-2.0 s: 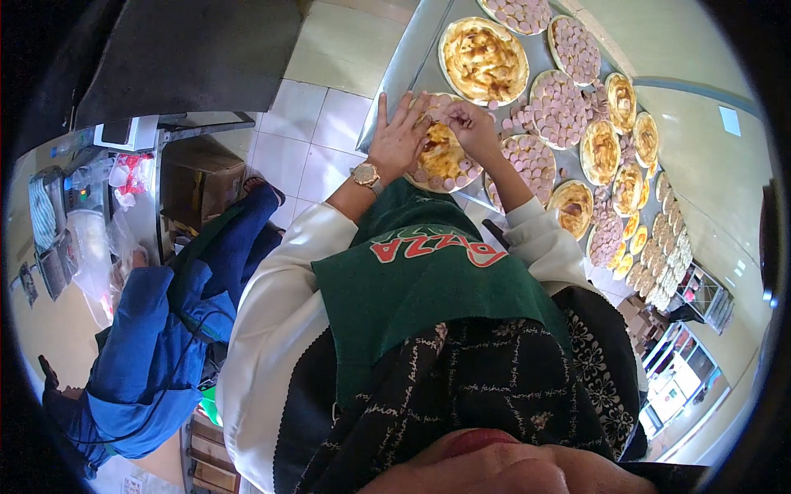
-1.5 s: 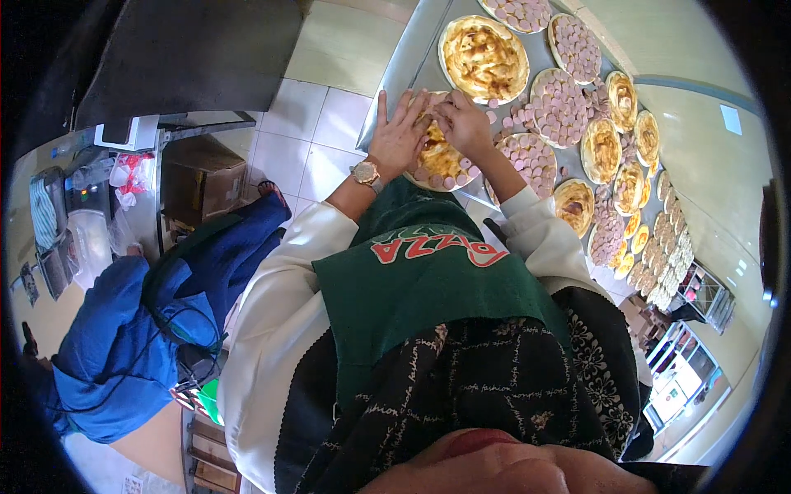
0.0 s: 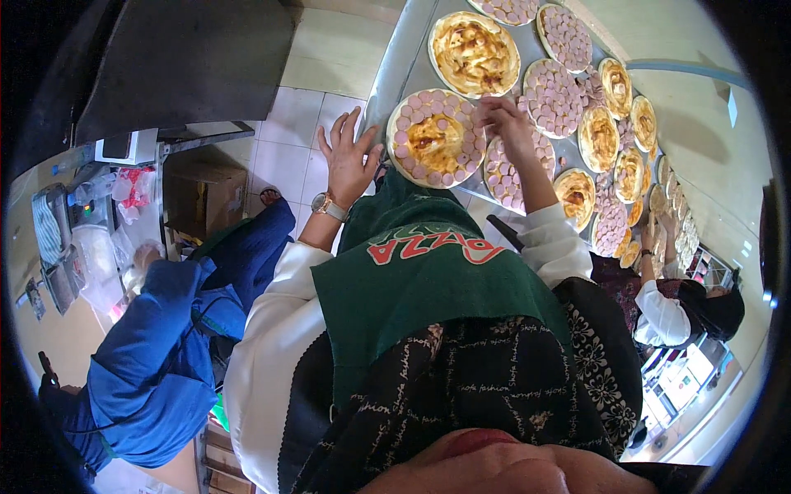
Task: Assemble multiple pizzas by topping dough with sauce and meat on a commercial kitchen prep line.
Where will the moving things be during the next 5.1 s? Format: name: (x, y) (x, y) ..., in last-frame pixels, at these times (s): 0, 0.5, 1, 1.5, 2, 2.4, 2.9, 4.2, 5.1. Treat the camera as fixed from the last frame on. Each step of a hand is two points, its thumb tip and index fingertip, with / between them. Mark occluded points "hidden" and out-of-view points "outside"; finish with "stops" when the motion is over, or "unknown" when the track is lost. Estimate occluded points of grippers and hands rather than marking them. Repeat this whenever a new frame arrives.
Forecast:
pink sausage slices: (482, 116) (418, 130) (427, 122) (419, 142) (420, 151) hidden hidden hidden hidden
pink sausage slices: hidden hidden hidden hidden hidden (486, 107) (485, 114) (438, 160) hidden
left hand: (380, 148)/(378, 130) (382, 153)/(382, 134) (380, 156)/(379, 138) (383, 156)/(382, 138) (386, 157)/(389, 138) (411, 169)/(416, 155) (419, 172)/(420, 158) (407, 175)/(412, 154) (421, 184)/(425, 163)
right hand: (488, 108)/(481, 103) (416, 132)/(417, 124) (423, 127)/(424, 120) (421, 143)/(422, 137) (427, 153)/(428, 149) (487, 116)/(484, 110) (487, 118)/(486, 108) (439, 165)/(441, 159) (514, 104)/(512, 98)

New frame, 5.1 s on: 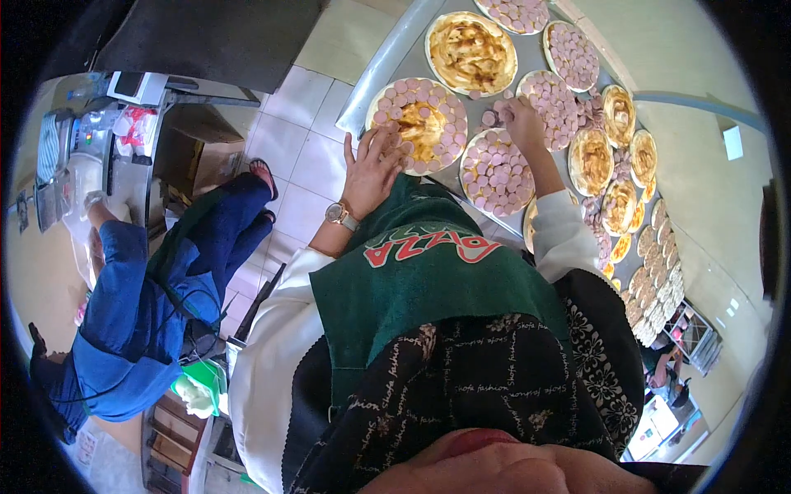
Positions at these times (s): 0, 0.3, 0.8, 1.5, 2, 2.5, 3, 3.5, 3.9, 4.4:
pink sausage slices: (504, 112) (500, 109) (419, 149) hidden hidden hidden hidden hidden hidden hidden
pink sausage slices: hidden hidden hidden (490, 114) (429, 151) hidden hidden hidden hidden hidden
pink sausage slices: hidden hidden hidden hidden hidden (499, 105) (418, 104) hidden hidden hidden
pink sausage slices: hidden hidden hidden hidden hidden hidden hidden (499, 102) (484, 111) (457, 114)
left hand: (397, 170)/(404, 150) (405, 170)/(411, 149) (407, 167)/(409, 146) (430, 171)/(435, 151) (413, 173)/(418, 152) (385, 167)/(385, 148) (361, 156)/(362, 137) (343, 142)/(344, 127) (353, 132)/(358, 115) (410, 133)/(424, 118)
right hand: (507, 110)/(506, 105) (501, 107)/(500, 104) (422, 152)/(421, 146) (489, 113)/(487, 106) (432, 152)/(432, 147) (500, 108)/(501, 100) (416, 106)/(415, 101) (496, 109)/(497, 98) (478, 113)/(482, 109) (457, 114)/(461, 104)

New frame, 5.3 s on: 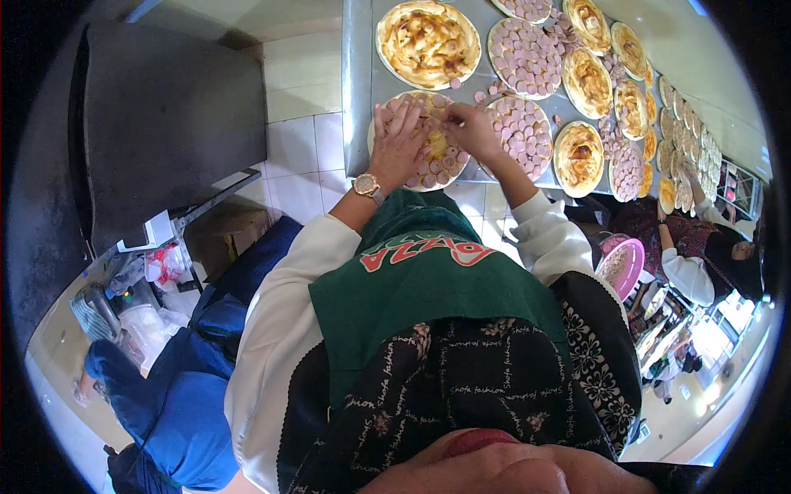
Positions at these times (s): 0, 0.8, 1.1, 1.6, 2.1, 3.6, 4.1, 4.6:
pink sausage slice: hidden hidden hidden hidden hidden (470, 90) (418, 133) hidden
left hand: (428, 148)/(433, 124) (385, 159)/(381, 139) (381, 162)/(377, 143) (373, 165)/(370, 144) (373, 161)/(371, 141) (368, 166)/(364, 144) stops
right hand: (441, 123)/(444, 114) (480, 98)/(480, 94) (481, 93)/(481, 88) (479, 101)/(482, 99) (471, 99)/(474, 98) (470, 96)/(472, 91) (434, 135)/(428, 129) (502, 83)/(497, 77)

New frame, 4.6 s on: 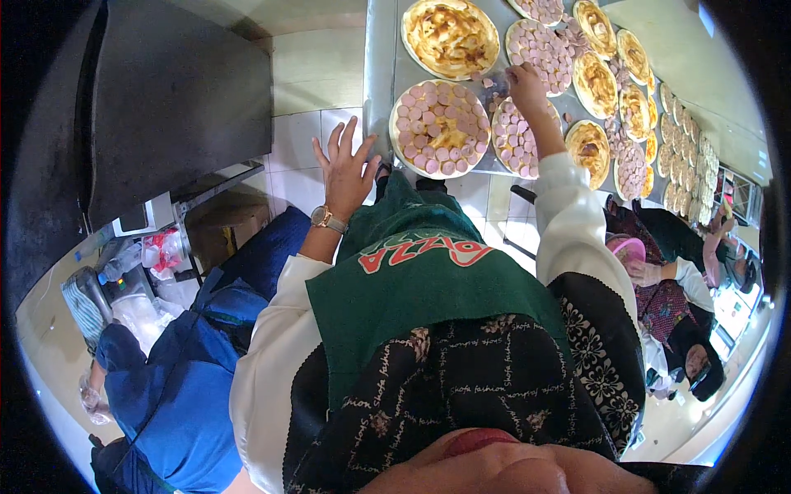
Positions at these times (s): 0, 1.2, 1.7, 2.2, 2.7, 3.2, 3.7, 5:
pink sausage slices: (510, 75) (440, 115) hidden hidden hidden hidden hidden hidden
pink sausage slices: hidden hidden (534, 82) (522, 81) (464, 130) (468, 123) hidden hidden
left hand: (377, 160)/(373, 139) (428, 153)/(430, 132) (411, 153)/(412, 132) (391, 155)/(390, 135) (392, 156)/(389, 136) (394, 153)/(390, 131) (391, 154)/(386, 133) (387, 141)/(386, 121)
right hand: (508, 80)/(503, 74) (441, 119)/(439, 110) (532, 78)/(530, 76) (521, 81)/(522, 80) (469, 130)/(468, 125) (474, 114)/(475, 111) (472, 78)/(477, 78) (558, 106)/(560, 103)

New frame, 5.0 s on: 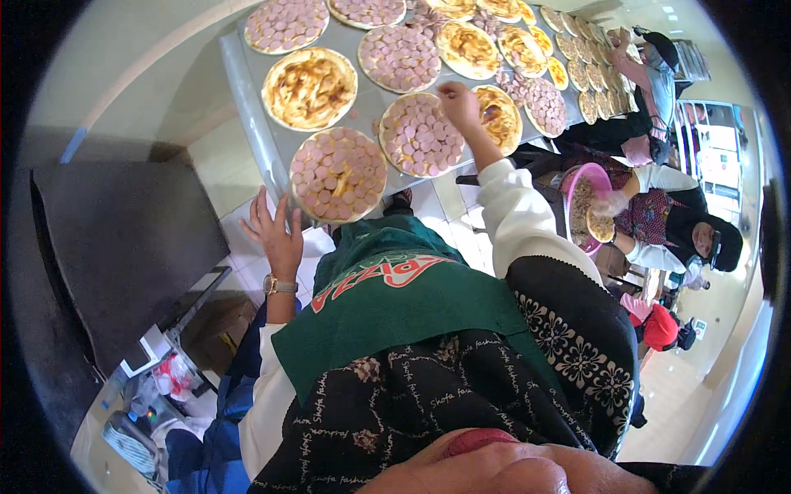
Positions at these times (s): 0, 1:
left hand: (297, 212)/(288, 196) (348, 213)/(330, 203)
right hand: (440, 93)/(440, 89) (513, 74)/(514, 69)

